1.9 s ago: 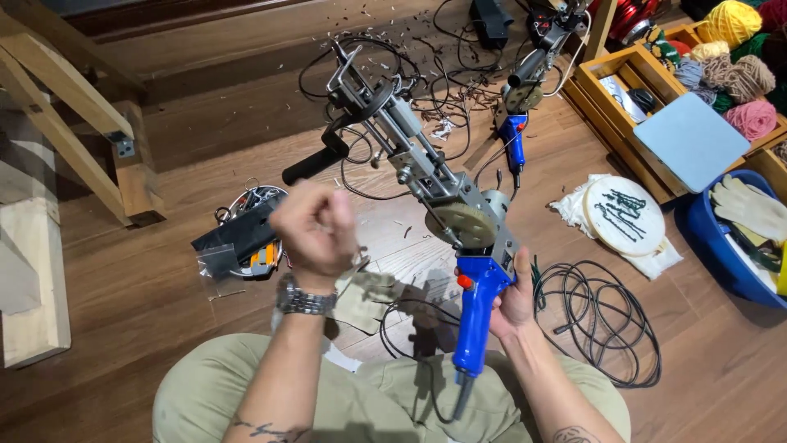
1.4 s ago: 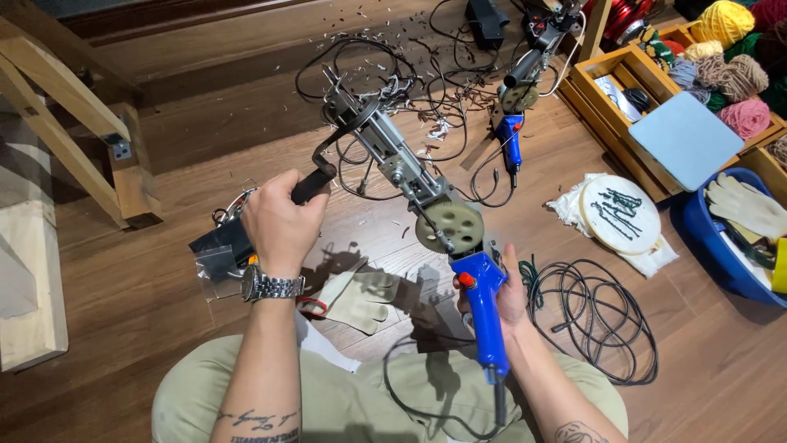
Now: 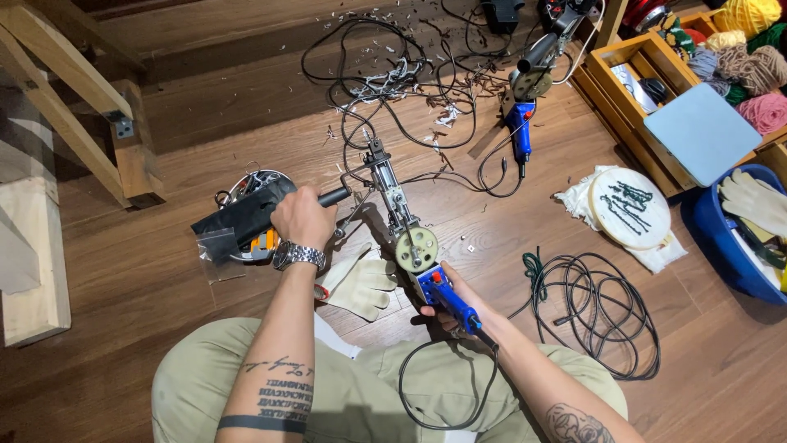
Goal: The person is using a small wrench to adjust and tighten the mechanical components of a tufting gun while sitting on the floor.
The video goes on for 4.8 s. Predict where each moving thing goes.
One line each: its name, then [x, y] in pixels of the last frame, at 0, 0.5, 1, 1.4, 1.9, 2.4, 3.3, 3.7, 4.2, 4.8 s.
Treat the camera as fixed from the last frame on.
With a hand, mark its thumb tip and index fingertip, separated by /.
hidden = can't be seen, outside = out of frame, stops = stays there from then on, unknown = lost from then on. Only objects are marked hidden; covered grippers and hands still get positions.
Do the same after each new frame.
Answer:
tufting gun with blue handle: [414, 244] [418, 251] [425, 250] [431, 253] [430, 254] stops
left hand: [332, 208]/[324, 209] [339, 209]/[333, 201] [346, 207]/[341, 204] [353, 204]/[345, 207] stops
right hand: [441, 261]/[430, 296] [440, 265]/[447, 290] [459, 265]/[451, 263] [460, 265]/[450, 263] [460, 276]/[452, 271] [461, 276]/[455, 271] [458, 271]/[458, 270] [458, 269]/[465, 271] [453, 258]/[466, 260] [460, 261]/[462, 258]

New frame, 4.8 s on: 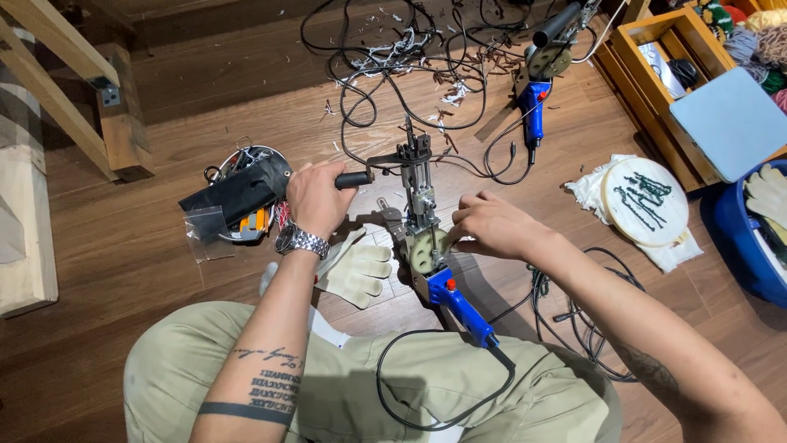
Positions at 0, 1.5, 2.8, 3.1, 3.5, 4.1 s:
tufting gun with blue handle: [427, 246] [429, 245] [438, 229] [428, 228] [428, 217] [425, 213]
small silver wrench: [446, 245] [460, 270] [466, 256] [462, 257] [461, 246] [463, 243]
white work glove with red cuff: [355, 271] [355, 271] [392, 254] [389, 253] [399, 231] [380, 235]
left hand: [351, 187]/[343, 188] [350, 186]/[346, 180] [391, 238]/[392, 235] [383, 225]/[399, 221] [387, 227]/[391, 209] [376, 221]/[392, 211]
right hand: [457, 251]/[460, 248] [429, 314]/[459, 300] [442, 294]/[459, 288] [438, 294]/[460, 284] [439, 291]/[462, 283] [444, 289]/[468, 280]

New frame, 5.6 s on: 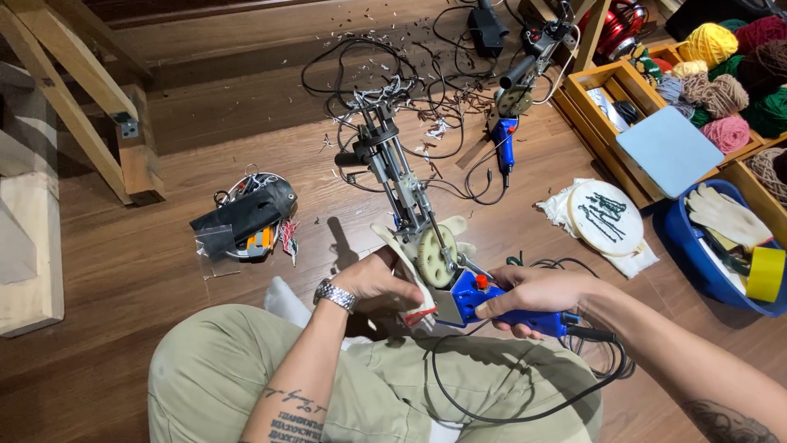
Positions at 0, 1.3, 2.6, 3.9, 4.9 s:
tufting gun with blue handle: [432, 250] [427, 248] [409, 260] [431, 274] [440, 298]
small silver wrench: [475, 268] [471, 267] [455, 281] [469, 290] [460, 317]
white work glove with red cuff: [409, 273] [405, 256] [378, 265] [398, 285] [410, 291]
left hand: [403, 301]/[402, 279] [425, 290]/[429, 248] [403, 281]/[421, 238] [424, 291]/[456, 262] [440, 311]/[475, 287]
right hand: [476, 317]/[484, 313] [465, 316]/[478, 315] [458, 276]/[461, 284] [471, 276]/[491, 290] [468, 311]/[485, 287]

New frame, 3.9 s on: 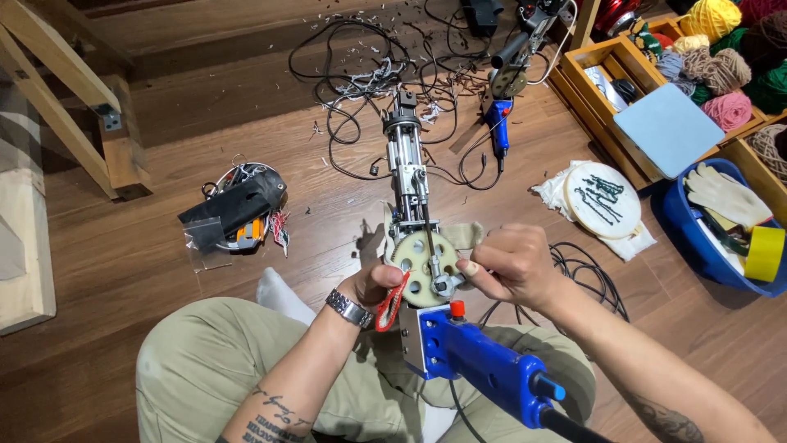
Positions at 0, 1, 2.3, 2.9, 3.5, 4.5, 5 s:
tufting gun with blue handle: [423, 262] [431, 287] [407, 256] [425, 291] [415, 272] [401, 255] [411, 278]
small silver wrench: [462, 277] [461, 308] [459, 286] [456, 308] [462, 242] [446, 276] [463, 232]
white work glove with red cuff: [390, 273] [400, 280] [376, 260] [395, 280] [386, 268] [371, 258] [387, 273]
left hand: [416, 279]/[449, 249] [430, 300]/[467, 275] [402, 278]/[429, 237] [419, 302]/[449, 266] [411, 283]/[439, 254] [387, 263]/[406, 240] [401, 292]/[419, 276]
right hand: [464, 263]/[486, 277] [459, 299]/[477, 275] [464, 273]/[472, 293] [430, 292]/[442, 266] [456, 209]/[478, 227] [444, 267]/[450, 273] [415, 284]/[432, 275]

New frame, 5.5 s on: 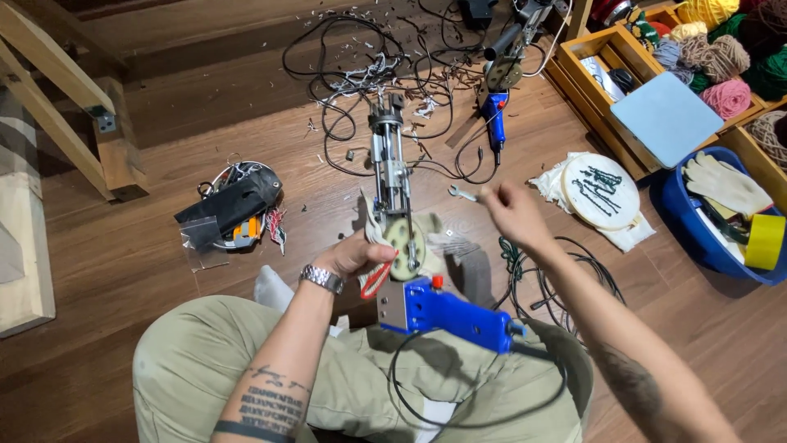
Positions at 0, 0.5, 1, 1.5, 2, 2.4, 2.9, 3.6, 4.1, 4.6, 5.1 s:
tufting gun with blue handle: [401, 244] [383, 213] [386, 212] [390, 215] [388, 212] [390, 213] [390, 212] [382, 208] [383, 211] [393, 229] [400, 259]
small silver wrench: [467, 196] [474, 228] [474, 226] [474, 226] [474, 226] [474, 226] [470, 224] [429, 219] [412, 223] [416, 223] [412, 231]
white work glove with red cuff: [374, 244] [355, 218] [362, 214] [371, 217] [371, 215] [372, 216] [370, 216] [356, 210] [354, 212] [366, 224] [377, 245]
left hand: [405, 257]/[420, 233] [383, 231]/[393, 208] [394, 226]/[380, 222] [400, 236]/[397, 216] [401, 230]/[393, 211] [398, 235]/[392, 212] [396, 235]/[393, 210] [389, 216]/[393, 204] [379, 221]/[393, 204] [391, 236]/[407, 215] [392, 259]/[406, 239]
right hand: [476, 191]/[491, 209] [477, 240]/[482, 238] [428, 216]/[421, 212] [408, 233]/[408, 240] [406, 234]/[415, 239] [440, 197]/[433, 199] [471, 244]/[478, 236] [441, 232]/[429, 231] [424, 234]/[415, 227] [424, 247]/[418, 233] [411, 242]/[415, 247]

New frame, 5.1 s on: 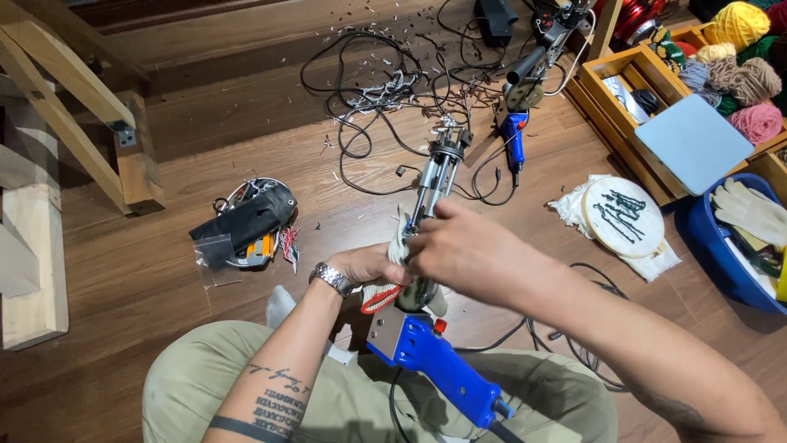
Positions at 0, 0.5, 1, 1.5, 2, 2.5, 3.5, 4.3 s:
tufting gun with blue handle: [416, 278] [418, 271] [416, 284] [419, 274] [420, 266] [405, 244] stops
white work glove with red cuff: [392, 263] [394, 262] [397, 267] [397, 262] [394, 259] [377, 237] stops
left hand: [407, 279]/[422, 258] [418, 282]/[437, 257] [415, 288]/[431, 261] [415, 276]/[425, 258] [414, 272]/[430, 266] [395, 247]/[410, 235] [393, 250]/[410, 235] [398, 251]/[420, 232]
right hand: [432, 270]/[437, 275] [460, 279]/[455, 282] [438, 278]/[446, 294] [450, 270]/[454, 281] [481, 304]/[460, 300] [451, 270]/[444, 268] [452, 270]/[446, 266] [458, 272]/[450, 269]

